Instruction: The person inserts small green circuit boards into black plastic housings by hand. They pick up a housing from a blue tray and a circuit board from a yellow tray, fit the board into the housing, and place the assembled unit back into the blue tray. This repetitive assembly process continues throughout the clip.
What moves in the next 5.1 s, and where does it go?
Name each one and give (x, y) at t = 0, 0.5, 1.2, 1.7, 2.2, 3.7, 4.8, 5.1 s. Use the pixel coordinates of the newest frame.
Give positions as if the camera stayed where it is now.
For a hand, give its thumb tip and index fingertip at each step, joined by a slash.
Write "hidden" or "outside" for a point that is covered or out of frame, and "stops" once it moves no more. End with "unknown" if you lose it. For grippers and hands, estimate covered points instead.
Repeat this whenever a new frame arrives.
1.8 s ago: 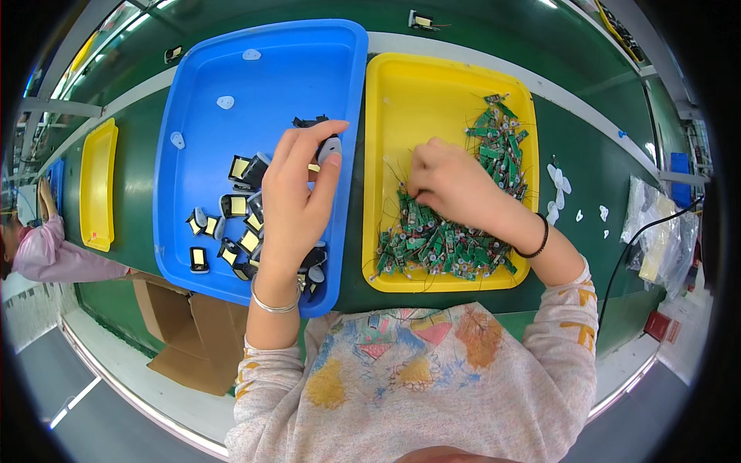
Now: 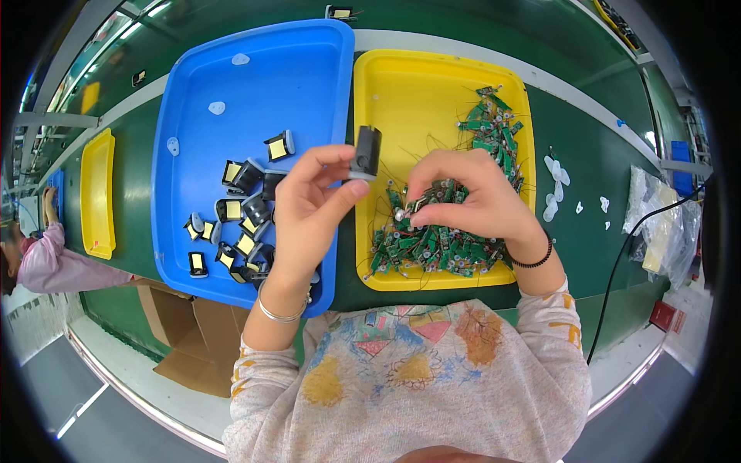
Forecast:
black plastic housing with gray cap: (365, 154) (399, 164) (402, 169) (400, 174) (399, 181) (419, 186) (416, 184) (410, 186)
small green circuit board with wires: (411, 211) (413, 193) (411, 198) (407, 203) (412, 211) (418, 198) (402, 207) (402, 203)
left hand: (363, 185)/(352, 150) (396, 211)/(386, 181) (390, 206)/(382, 187) (388, 210)/(385, 190) (395, 218)/(374, 200) (407, 212)/(381, 166) (391, 214)/(389, 175) (396, 213)/(383, 173)
right hand: (415, 220)/(415, 200) (419, 209)/(432, 190) (419, 210)/(431, 195) (411, 213)/(424, 196) (414, 219)/(425, 198) (428, 203)/(426, 191) (410, 221)/(422, 215) (409, 219)/(416, 206)

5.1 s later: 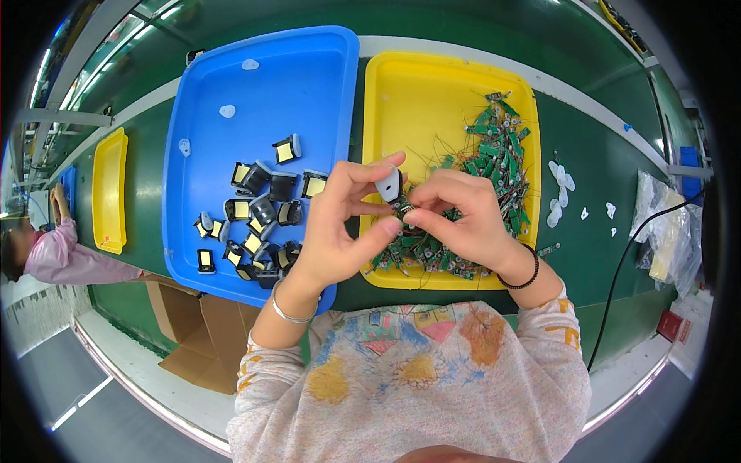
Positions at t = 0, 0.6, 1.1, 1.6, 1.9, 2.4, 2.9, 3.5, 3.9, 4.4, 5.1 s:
black plastic housing with gray cap: (391, 188) (446, 28) (200, 40) stops
black plastic housing with gray cap: (286, 149) (301, 144) (313, 140) (332, 156) (372, 158) (406, 174) (392, 175) (391, 177) (389, 186) (390, 195) (395, 198)
small green circuit board with wires: hidden hidden hidden (406, 172) (409, 171) (419, 180) (412, 196) (406, 201) (404, 213) (409, 222) (416, 215)
left hand: (396, 215)/(383, 177) (307, 160)/(299, 153) (332, 153)/(314, 132) (351, 160)/(334, 129) (386, 175)/(375, 148) (400, 190)/(397, 176) (404, 217)/(387, 188) (404, 216)/(384, 190) (394, 220)/(380, 200) (392, 223)/(380, 208) (394, 214)/(388, 205)
right hand: (409, 221)/(416, 209) (455, 36)/(459, 33) (402, 207)/(413, 196) (400, 177)/(413, 170) (416, 158)/(417, 149) (426, 180)/(411, 165) (416, 203)/(426, 192) (415, 204)/(423, 195) (412, 216)/(416, 210) (407, 225)/(414, 215) (413, 218)/(420, 208)

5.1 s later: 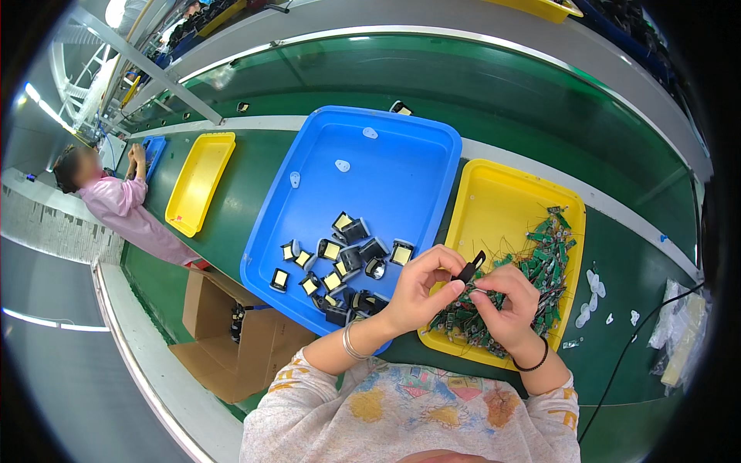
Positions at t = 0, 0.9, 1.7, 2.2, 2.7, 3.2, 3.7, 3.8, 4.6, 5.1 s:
black plastic housing with gray cap: (469, 271) (457, 263) (474, 263) (475, 263) (477, 261) (473, 266) (474, 212) (496, 159) (498, 148) (498, 148)
black plastic housing with gray cap: (401, 252) (401, 252) (401, 252) (401, 252) (401, 252) (401, 252) (401, 252) (401, 252) (410, 227) (457, 249)
small green circuit board with wires: (477, 289) (479, 275) (474, 272) (474, 271) (465, 276) (465, 281) (479, 223) hidden hidden hidden
left hand: (461, 285)/(459, 278) (458, 266)/(460, 233) (461, 272)/(460, 242) (461, 273)/(464, 245) (454, 283)/(470, 252) (453, 279)/(468, 253) (418, 234)/(416, 207) (382, 225)/(388, 215) (405, 248)/(404, 232) (449, 268)/(452, 246)
right hand: (473, 292)/(482, 284) (482, 279)/(485, 273) (478, 281)/(478, 262) (478, 281)/(478, 265) (467, 287)/(475, 281) (467, 291)/(474, 285) (483, 234)/(482, 223) (507, 170)/(505, 163) (485, 278)/(481, 267) (497, 278)/(496, 263)

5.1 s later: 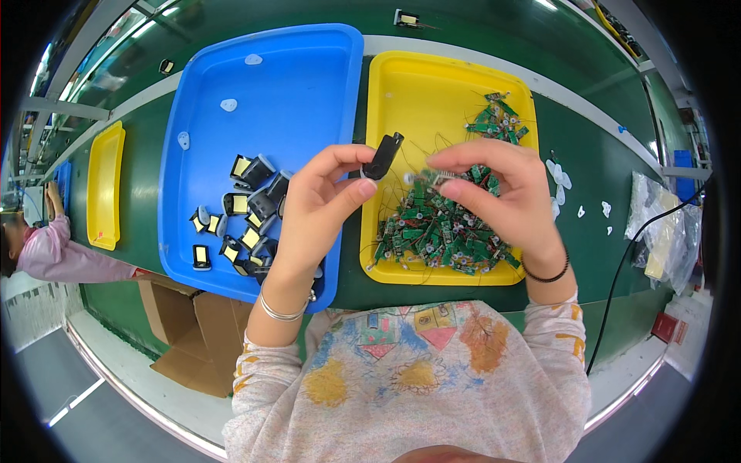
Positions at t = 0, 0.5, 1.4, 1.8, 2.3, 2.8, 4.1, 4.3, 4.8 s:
black plastic housing with gray cap: (382, 157) (389, 155) (396, 156) (403, 166) (409, 172) (404, 171) (407, 172) (406, 170) (413, 167)
small green circuit board with wires: (433, 177) (408, 184) (406, 190) (412, 201) (413, 204) (414, 201) (415, 187) (414, 185) (402, 195)
left hand: (377, 185)/(375, 156) (393, 201)/(379, 169) (390, 196)/(384, 170) (379, 195)/(386, 178) (382, 199)/(389, 185) (401, 211)/(394, 183) (402, 201)/(387, 160) (401, 199)/(384, 155) (396, 201)/(394, 155)
right hand: (445, 185)/(440, 165) (426, 185)/(429, 173) (423, 194)/(425, 183) (413, 204)/(419, 187) (410, 210)/(420, 195) (420, 210)/(421, 191) (427, 194)/(430, 189) (425, 191)/(424, 188) (413, 208)/(417, 199)

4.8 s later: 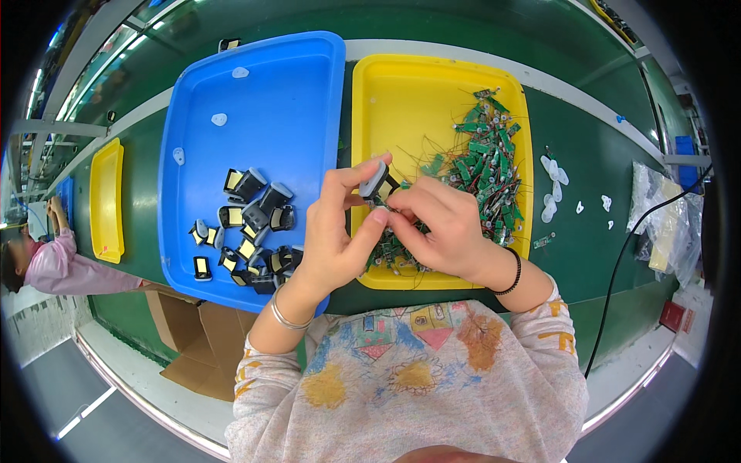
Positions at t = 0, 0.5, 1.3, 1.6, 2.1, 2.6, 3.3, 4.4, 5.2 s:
black plastic housing with gray cap: (379, 184) (369, 194) (348, 203) (301, 183) (387, 18) (205, 52) stops
black plastic housing with gray cap: (250, 184) (250, 184) (250, 184) (250, 184) (266, 171) (287, 155) (327, 167) (399, 212) (382, 178)
small green circuit board with wires: (383, 205) (381, 213) (377, 214) (359, 191) hidden hidden hidden hidden hidden
small green circuit board with wires: hidden hidden hidden hidden hidden hidden hidden (425, 184) (396, 183)
left hand: (378, 211)/(372, 166) (362, 217)/(368, 178) (386, 223)/(373, 177) (360, 194)/(335, 151) (268, 189)/(256, 164) (299, 161)/(283, 151) (337, 180)/(322, 162) (412, 232)/(390, 205) (384, 213)/(368, 183)
right hand: (395, 216)/(399, 208) (390, 221)/(395, 214) (388, 224)/(387, 213) (371, 195)/(367, 183) (410, 24)/(412, 19) (442, 172)/(443, 165) (428, 235)/(428, 217) (425, 183)/(396, 182) (403, 204)/(399, 179)

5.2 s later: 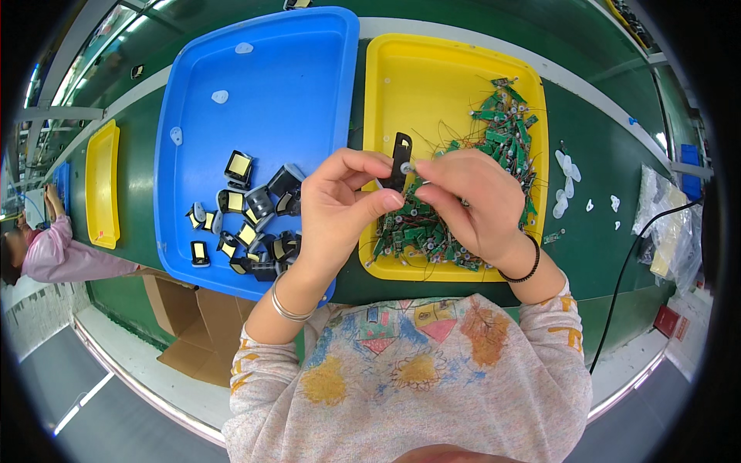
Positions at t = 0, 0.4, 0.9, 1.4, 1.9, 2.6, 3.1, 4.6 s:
black plastic housing with gray cap: (398, 163) (395, 164) (391, 163) (396, 171) (398, 187) (391, 194) (378, 180) (396, 179)
small green circuit board with wires: (416, 169) (411, 189) (410, 188) (410, 199) (415, 210) (415, 211) (411, 196) (418, 191)
left hand: (399, 201)/(383, 168) (398, 197)/(374, 158) (401, 202)/(373, 150) (394, 200)/(367, 132) (390, 215)/(348, 113) (401, 231)/(395, 138) (390, 214)/(379, 130) (407, 202)/(387, 152)
right hand: (421, 192)/(421, 166) (426, 196)/(429, 185) (424, 194)/(426, 177) (418, 207)/(422, 193) (409, 217)/(417, 195) (419, 218)/(418, 198) (424, 212)/(431, 169) (424, 200)/(427, 181)

